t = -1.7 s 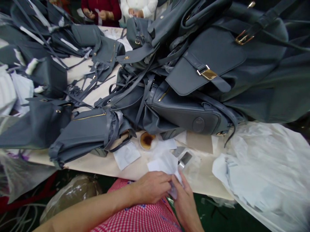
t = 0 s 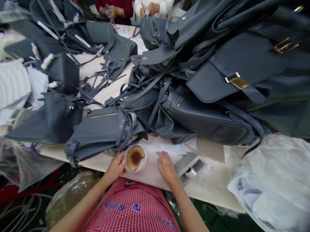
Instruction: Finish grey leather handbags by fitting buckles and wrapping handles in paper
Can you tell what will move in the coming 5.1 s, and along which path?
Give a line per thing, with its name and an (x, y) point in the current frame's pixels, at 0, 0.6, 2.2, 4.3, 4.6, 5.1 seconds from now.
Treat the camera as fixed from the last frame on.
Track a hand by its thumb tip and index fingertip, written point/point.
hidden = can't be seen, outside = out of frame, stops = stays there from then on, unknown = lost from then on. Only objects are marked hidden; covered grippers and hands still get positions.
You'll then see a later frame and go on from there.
small plastic cup with brown-stained sponge: (136, 159) (127, 177) (152, 142) stops
small stack of white tissue papers: (162, 151) (153, 153) (164, 153) (165, 154) (165, 152) (166, 151)
left hand: (128, 158)/(128, 158) (119, 173)/(118, 178) (143, 144)/(144, 144) (144, 164)/(153, 160) stops
right hand: (161, 159)/(158, 152) (151, 159)/(148, 158) (157, 168)/(157, 161) (134, 208)/(125, 196) (157, 164)/(155, 157) (145, 151)/(150, 143)

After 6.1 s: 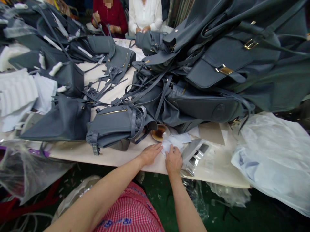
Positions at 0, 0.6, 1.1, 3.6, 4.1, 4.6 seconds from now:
grey leather flap handbag: (61, 121) (61, 121) (61, 121) (63, 132) (51, 146) (69, 170)
small stack of white tissue papers: (174, 141) (175, 142) (169, 146) hidden hidden (109, 169)
left hand: (152, 157)/(163, 148) (160, 153)/(165, 145) (158, 149)/(154, 152) (51, 97)/(53, 99) (10, 115)/(16, 114) (48, 129)/(50, 128)
right hand: (169, 152)/(170, 147) (169, 152)/(168, 152) (170, 153)/(173, 151) (64, 138)/(80, 119) (62, 148)/(68, 133) (78, 176)/(98, 160)

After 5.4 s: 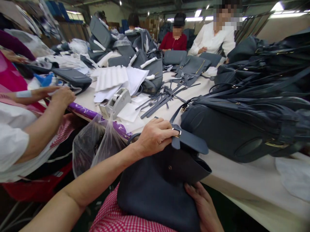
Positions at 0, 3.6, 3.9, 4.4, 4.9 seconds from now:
grey leather flap handbag: (162, 180) (171, 193) (165, 198) (174, 185) (181, 180)
left hand: (174, 134)/(179, 135) (197, 154)/(202, 156) (197, 171)/(193, 179) (213, 165)/(212, 170) (195, 207)/(201, 208)
right hand: (184, 184)/(185, 172) (200, 190)/(174, 197) (186, 179)/(173, 187) (195, 183)/(182, 187) (190, 205)/(187, 220)

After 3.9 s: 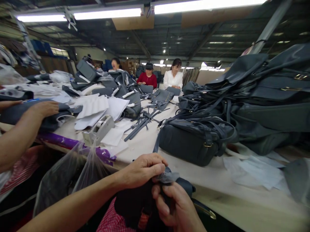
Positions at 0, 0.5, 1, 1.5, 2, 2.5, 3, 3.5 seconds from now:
grey leather flap handbag: (148, 200) (155, 192) (161, 189) (159, 185) (160, 183) stops
left hand: (165, 170)/(165, 179) (177, 166)/(178, 171) (172, 206)/(177, 207) (157, 191)/(166, 192) (162, 194)/(167, 195) (162, 189)/(161, 191) (164, 188)/(162, 191) (167, 193)/(166, 187)
right hand: (161, 180)/(154, 192) (169, 185)/(163, 195) (170, 209)/(171, 227) (165, 192)/(162, 187) (164, 188)/(165, 183) (169, 189)/(173, 180) stops

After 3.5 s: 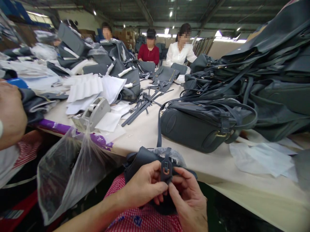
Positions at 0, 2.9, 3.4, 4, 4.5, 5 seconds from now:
grey leather flap handbag: (157, 174) (160, 174) (160, 171) (161, 168) (142, 181) (150, 182)
single white tissue paper sheet: hidden hidden (259, 158) (283, 201) (164, 205) (163, 190)
left hand: (167, 187)/(166, 179) (170, 167)/(168, 173) unknown

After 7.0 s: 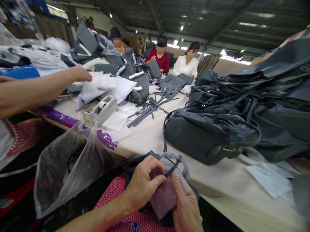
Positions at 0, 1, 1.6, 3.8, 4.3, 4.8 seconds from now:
grey leather flap handbag: (157, 187) (153, 182) (153, 183) (154, 181) (157, 182) (156, 184)
single white tissue paper sheet: (167, 193) (166, 197) (163, 203) (200, 204) (190, 202) (172, 199)
left hand: (163, 179)/(163, 177) (159, 196)/(151, 197) (164, 181)/(162, 186) (197, 203)/(198, 197) (184, 169)/(189, 177) (177, 184)/(171, 187)
right hand: (173, 175)/(164, 170) (168, 177)/(167, 177) (166, 181)/(165, 176) (195, 224)/(196, 207) unknown

